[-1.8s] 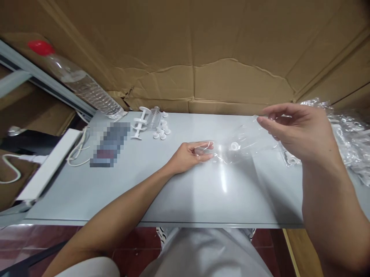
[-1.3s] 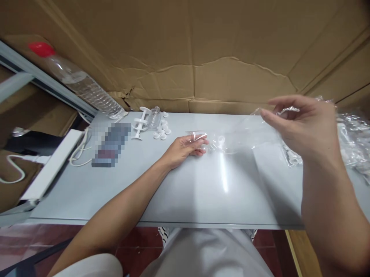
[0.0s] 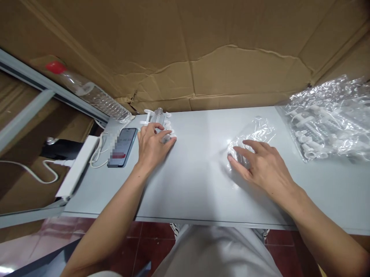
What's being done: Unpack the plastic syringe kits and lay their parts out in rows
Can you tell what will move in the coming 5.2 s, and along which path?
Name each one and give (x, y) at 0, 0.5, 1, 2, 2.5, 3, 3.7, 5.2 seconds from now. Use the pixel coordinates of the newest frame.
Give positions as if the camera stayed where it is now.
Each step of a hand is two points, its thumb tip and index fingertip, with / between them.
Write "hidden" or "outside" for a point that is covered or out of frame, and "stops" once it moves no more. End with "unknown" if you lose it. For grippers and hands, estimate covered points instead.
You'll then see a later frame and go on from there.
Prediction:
clear plastic bag: (250, 146) (253, 168) (313, 202) (350, 179) (360, 172) outside stops
clear plastic bag: hidden hidden hidden hidden (335, 121) (255, 170) (235, 157) (236, 152)
white syringe plunger: hidden hidden hidden hidden hidden (240, 157) (224, 165) (223, 158)
clear syringe barrel: hidden hidden hidden hidden hidden (260, 176) (248, 162) (253, 156)
left hand: (172, 137)/(171, 133) (241, 162)/(248, 155) (251, 180)/(257, 170) (305, 122)/(324, 109) (311, 109)/(318, 115) (224, 138)/(229, 142) (202, 154)/(195, 140) (204, 162)/(208, 161)
right hand: (233, 157)/(235, 153) (248, 188)/(242, 176) (301, 188)/(295, 178) unknown

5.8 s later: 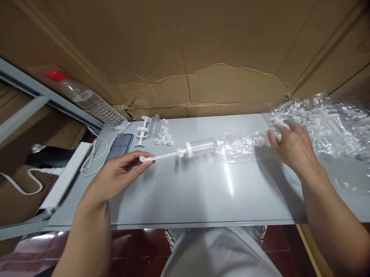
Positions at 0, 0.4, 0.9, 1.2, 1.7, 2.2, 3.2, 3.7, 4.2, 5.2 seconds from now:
clear plastic bag: (250, 146) (262, 144) stops
white syringe plunger: (172, 155) (188, 157) (186, 156) (185, 156) (183, 156) (176, 151) (172, 150) (169, 154) (141, 137) (166, 149)
clear syringe barrel: (203, 148) (217, 154) (204, 150) (202, 151) (199, 149) (193, 146) (195, 144) (189, 146) (161, 122) (179, 128)
white syringe tip cap: (220, 146) hidden hidden hidden (224, 150) (217, 146) (216, 144) (223, 140) (200, 120) (188, 123)
left hand: (154, 163)/(154, 160) (177, 160)/(180, 154) (199, 156)/(199, 155) (195, 152)/(197, 159) (190, 144)/(194, 160) (183, 143)/(187, 152) (186, 150)/(186, 148) (182, 144)/(183, 154) (153, 129)/(153, 133) (177, 150)/(172, 141)
right hand: (268, 131)/(268, 130) (226, 132)/(245, 155) (226, 135)/(217, 133) (225, 138)/(219, 142) (225, 135)/(238, 157) (217, 138)/(229, 152) (216, 140)/(219, 150) (224, 140)/(226, 148) (204, 123)/(206, 120) (193, 123)/(192, 132)

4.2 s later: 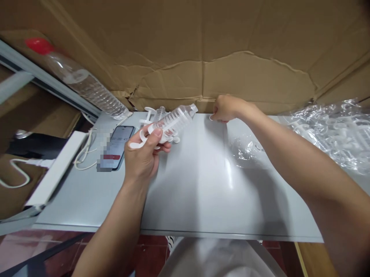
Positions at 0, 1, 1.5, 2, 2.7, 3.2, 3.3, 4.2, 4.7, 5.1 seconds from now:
white syringe plunger: (147, 135) (176, 151) (153, 131) (143, 127) (143, 129) (154, 124) (170, 121) (196, 122) (192, 122) (191, 122)
clear syringe barrel: (175, 121) (195, 137) (187, 118) (182, 122) (181, 120) stops
white syringe tip cap: (211, 118) (198, 120) (198, 120) (198, 120) (198, 120) (193, 118) (194, 116) (202, 112) hidden hidden
left hand: (163, 127)/(161, 130) (190, 155)/(182, 141) (164, 140)/(148, 123) (153, 135)/(137, 118) (152, 137)/(137, 121) (162, 132)/(150, 118) (175, 129)/(165, 116) (199, 127)/(192, 121) (194, 126)/(188, 121) (196, 128)/(188, 119)
right hand: (215, 121)/(219, 118) (213, 125)/(207, 133) (182, 112)/(194, 114) (178, 117)/(189, 113) unknown

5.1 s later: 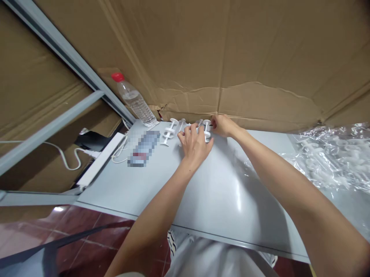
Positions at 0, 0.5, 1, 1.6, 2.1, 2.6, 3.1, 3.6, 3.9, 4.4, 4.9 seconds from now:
clear plastic bag: (272, 166) (263, 165) (259, 165) (261, 167) (260, 165) (269, 167) (258, 165) (254, 168) stops
small white nozzle: hidden hidden hidden hidden hidden hidden (228, 166) (218, 135) (216, 133) stops
left hand: (210, 138)/(204, 130) (203, 150)/(200, 139) (202, 148)/(203, 146) (232, 171)/(231, 171) (232, 170)/(234, 169) (236, 171)/(237, 161) (231, 169)/(234, 165) (218, 136)/(218, 135) (217, 134)/(215, 133) (227, 167)/(228, 165) (232, 166)/(232, 165)
right hand: (216, 130)/(212, 127) (249, 156)/(249, 146) (249, 175)/(252, 151) (275, 167)/(268, 157) (280, 159)/(287, 145) (302, 147)/(305, 138) (290, 154)/(292, 146) (288, 157)/(288, 148) (285, 157)/(285, 146) (259, 165)/(255, 155) (258, 166)/(252, 156)

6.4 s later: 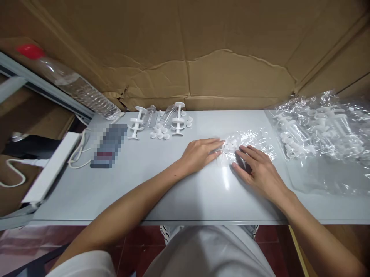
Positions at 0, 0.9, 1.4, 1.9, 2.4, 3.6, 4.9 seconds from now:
clear plastic bag: (243, 148) (234, 150) (234, 151) (237, 149) (238, 149) (230, 152) (230, 152)
small white nozzle: (222, 147) (183, 131) (187, 128) hidden hidden hidden hidden
small white nozzle: hidden hidden hidden (217, 158) (218, 157) (189, 120) hidden
left hand: (220, 152)/(226, 144) (189, 130)/(189, 130) (188, 130)/(188, 126) (214, 161)/(216, 159) (217, 160)/(216, 161) (195, 122)/(196, 121) (194, 141)/(193, 140)
right hand: (236, 164)/(235, 153) (233, 141)/(236, 140) (231, 143)/(232, 141) (228, 141)/(227, 139) (227, 140)/(225, 140) (226, 142)/(223, 142) (229, 140)/(224, 142)

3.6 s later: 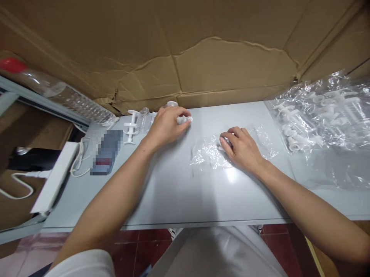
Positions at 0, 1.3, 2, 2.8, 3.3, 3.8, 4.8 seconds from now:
clear plastic bag: (228, 150) (227, 150) (229, 151) (226, 151) (227, 156) (216, 153) (222, 155)
small white nozzle: hidden hidden hidden (188, 143) (196, 126) hidden hidden
left hand: (188, 122)/(190, 120) (187, 141)/(187, 140) (193, 153)/(194, 156) (192, 145)/(190, 148) (193, 144)/(192, 143) (203, 165)/(197, 147) (180, 153)/(182, 142)
right hand: (223, 139)/(221, 139) (226, 137)/(221, 140) (231, 137)/(224, 137) (224, 140)/(220, 140) (196, 126)/(197, 131) unknown

